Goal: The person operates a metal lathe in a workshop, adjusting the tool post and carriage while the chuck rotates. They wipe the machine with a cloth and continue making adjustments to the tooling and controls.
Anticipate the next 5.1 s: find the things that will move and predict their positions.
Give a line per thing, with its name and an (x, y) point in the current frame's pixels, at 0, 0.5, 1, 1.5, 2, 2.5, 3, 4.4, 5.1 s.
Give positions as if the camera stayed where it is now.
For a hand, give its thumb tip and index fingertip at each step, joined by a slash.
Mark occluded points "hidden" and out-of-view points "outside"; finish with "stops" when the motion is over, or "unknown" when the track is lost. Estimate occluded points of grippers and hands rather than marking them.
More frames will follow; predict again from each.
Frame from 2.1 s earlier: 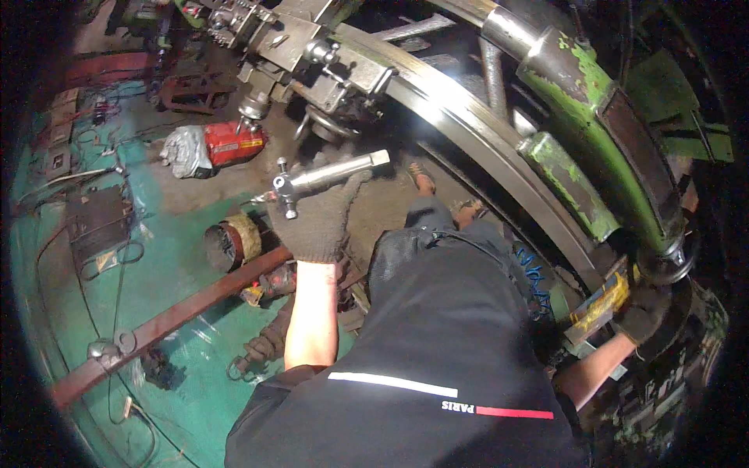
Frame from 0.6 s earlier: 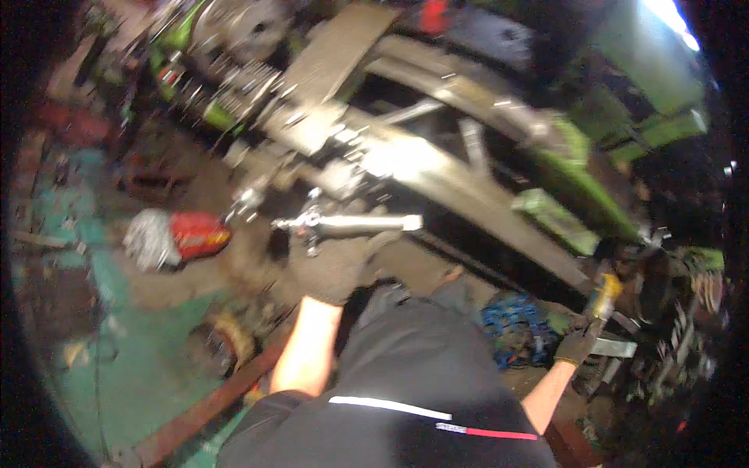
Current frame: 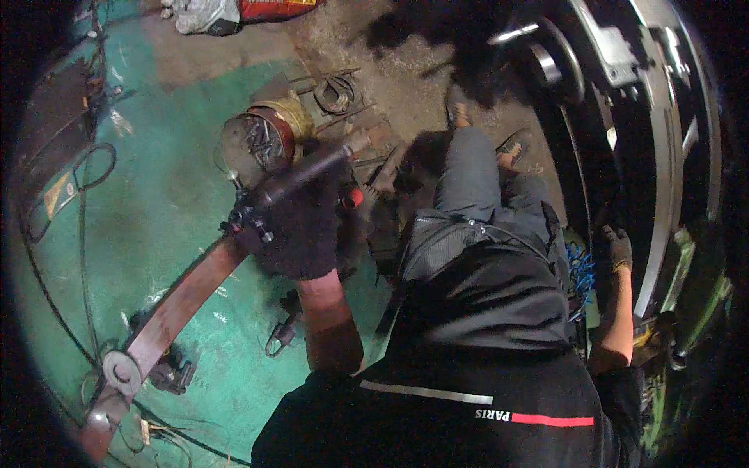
steel taper-shank drill holder with set screws: (293, 180) (279, 102) (238, 37) outside outside outside outside (656, 214) (689, 278)
tailstock handwheel: (681, 327) (681, 327) (681, 327) (681, 327) (681, 327) (681, 327) (681, 327) (695, 321) (702, 334)
left hand: (331, 174)/(292, 145) (261, 117)/(265, 94) (197, 60)/(217, 35) outside outside outside unknown
right hand: (604, 235)/(604, 232) (577, 214)/(576, 204) (564, 197)/(563, 189) (525, 186)/(528, 180) (480, 193)/(485, 188) (464, 176)/(462, 184) (453, 196)/(453, 206) (684, 320)/(688, 309) (704, 335)/(706, 322)

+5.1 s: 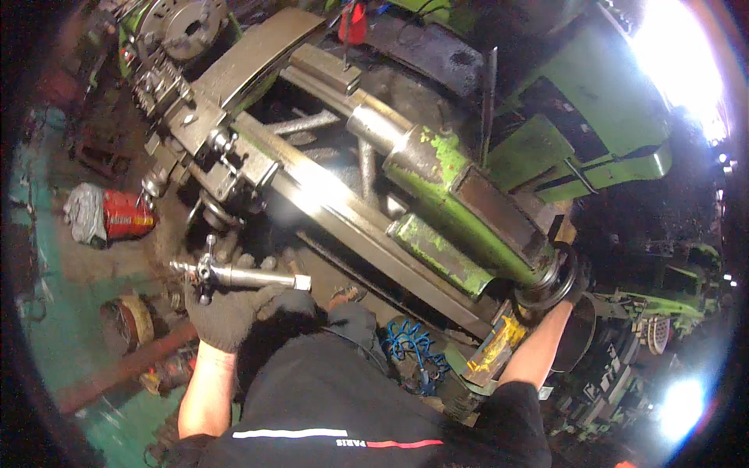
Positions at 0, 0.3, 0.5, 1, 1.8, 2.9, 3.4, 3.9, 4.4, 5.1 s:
steel taper-shank drill holder with set screws: (241, 277) (248, 279) (274, 253) (317, 241) (302, 229) (277, 110) (311, 96) (308, 94) (328, 104) (341, 106)
left hand: (192, 270)/(226, 249) (198, 268)/(237, 246) (219, 239)/(258, 226) (261, 203)/(315, 199) (234, 202)/(294, 199) (283, 122)/(266, 94) (312, 106)/(297, 78) (307, 105)/(302, 73) (307, 78)/(320, 93) (334, 82)/(353, 106)
right hand: (591, 265)/(582, 256) (575, 352)/(570, 341) (582, 379)/(579, 366) (378, 281)/(389, 257) (358, 247)/(340, 227) (429, 343)/(429, 345) (396, 360)/(395, 362) (402, 347)/(403, 348) (396, 361)/(397, 364) (412, 341)/(417, 339)

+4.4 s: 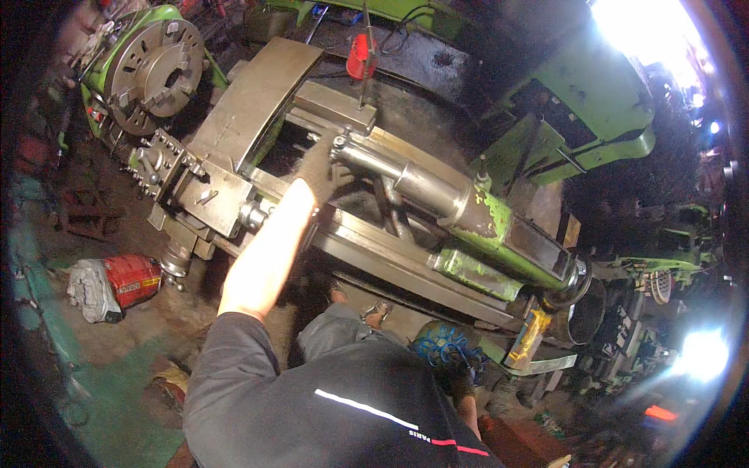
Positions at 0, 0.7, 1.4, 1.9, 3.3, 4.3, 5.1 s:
steel taper-shank drill holder with set screws: (364, 157) (378, 158) (375, 155) (366, 152) (365, 158) (371, 157) (379, 161)
left hand: (339, 132)/(350, 144) (371, 136)/(387, 154) (357, 142)/(361, 137) (349, 136)/(352, 133) (346, 148)/(351, 136) (354, 143)/(355, 138) (361, 150)/(366, 142)
right hand: (448, 368)/(448, 369) (459, 348)/(462, 345) (549, 285)/(575, 266) (569, 249)/(575, 236) (556, 279)/(576, 263) (556, 267)/(574, 245) (563, 259)/(573, 243)

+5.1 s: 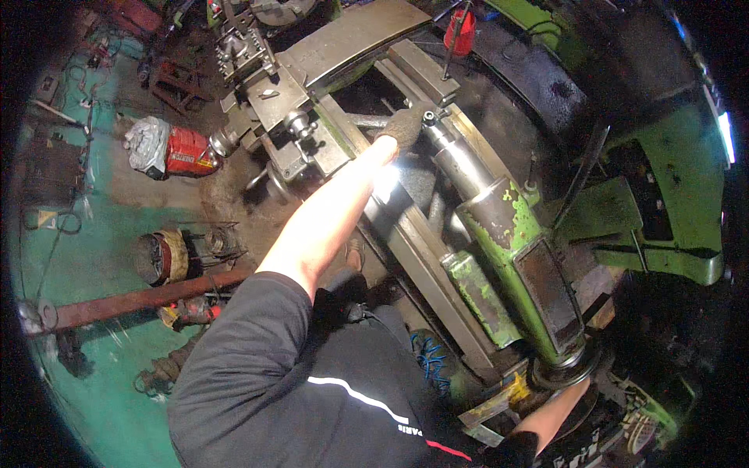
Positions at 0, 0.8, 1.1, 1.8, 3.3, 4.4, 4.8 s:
steel taper-shank drill holder with set screws: (435, 131) (439, 132) (440, 137) (431, 134) (443, 142) (453, 148) (456, 147)
left hand: (420, 112)/(430, 109) (426, 111)/(432, 110) (425, 113)/(430, 113) (417, 114)/(427, 113) (433, 123)/(438, 120) (437, 131)/(445, 125) (444, 131)/(452, 126)
right hand: (578, 337)/(597, 327) (575, 343)/(596, 333) (561, 348)/(584, 342) (559, 358)/(579, 351) (582, 342)/(602, 333) (573, 349)/(587, 346) (566, 344)/(586, 345)

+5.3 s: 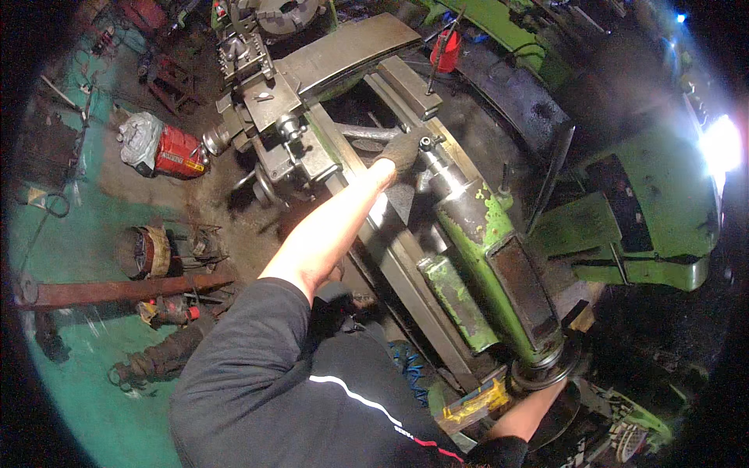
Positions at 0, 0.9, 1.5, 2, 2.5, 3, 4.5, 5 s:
steel taper-shank drill holder with set screws: (432, 157) (431, 159) (429, 162) (434, 163) (441, 166) (440, 169) (326, 167) (301, 204)
left hand: (419, 137)/(428, 134) (420, 143)/(428, 138) (416, 142)/(422, 137) (425, 148)/(433, 142) (430, 146)/(438, 142) (433, 148)/(437, 144) (324, 136)/(334, 153) (281, 174)/(294, 180)
right hand: (565, 341)/(570, 337) (562, 345)/(576, 339) (536, 354)/(553, 349) (535, 355)/(550, 352) (554, 340)/(564, 337) (565, 340)/(573, 335) (573, 343)/(588, 338) (569, 369)/(574, 358)

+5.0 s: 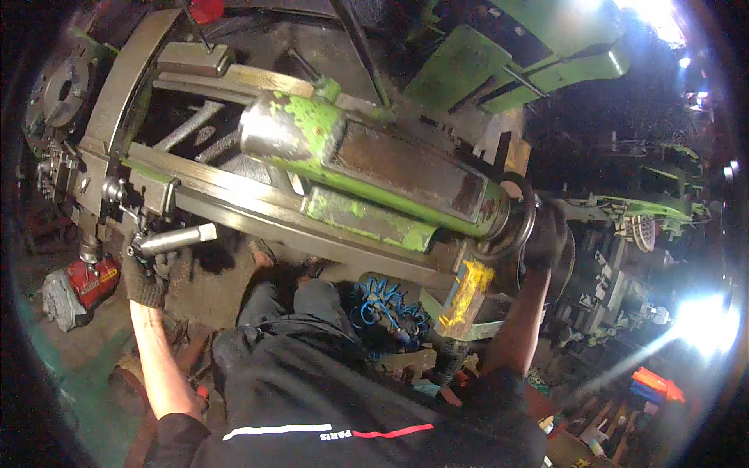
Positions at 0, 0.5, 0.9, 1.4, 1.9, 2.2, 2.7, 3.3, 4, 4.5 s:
steel taper-shank drill holder with set screws: (167, 241) (188, 235) (217, 231) (170, 219) (169, 249) (170, 268) (184, 285) (189, 283) (198, 243) (190, 227)
left hand: (134, 233)/(148, 227) (147, 217)/(169, 216) (176, 187)/(201, 192) (114, 188)/(155, 188) (167, 272)/(146, 221) (170, 287)/(142, 248) (186, 303)/(147, 270) (154, 284)/(157, 271) (188, 260)/(170, 220) (184, 248)/(160, 204)
right hand: (537, 216)/(535, 202) (526, 331)/(532, 325) (297, 248)/(296, 233) (204, 261)/(212, 243) (263, 241)/(266, 226) (490, 285)/(494, 271) (535, 236)/(543, 222) (517, 238)/(523, 228) (551, 332)/(553, 320) (501, 289)/(500, 279)

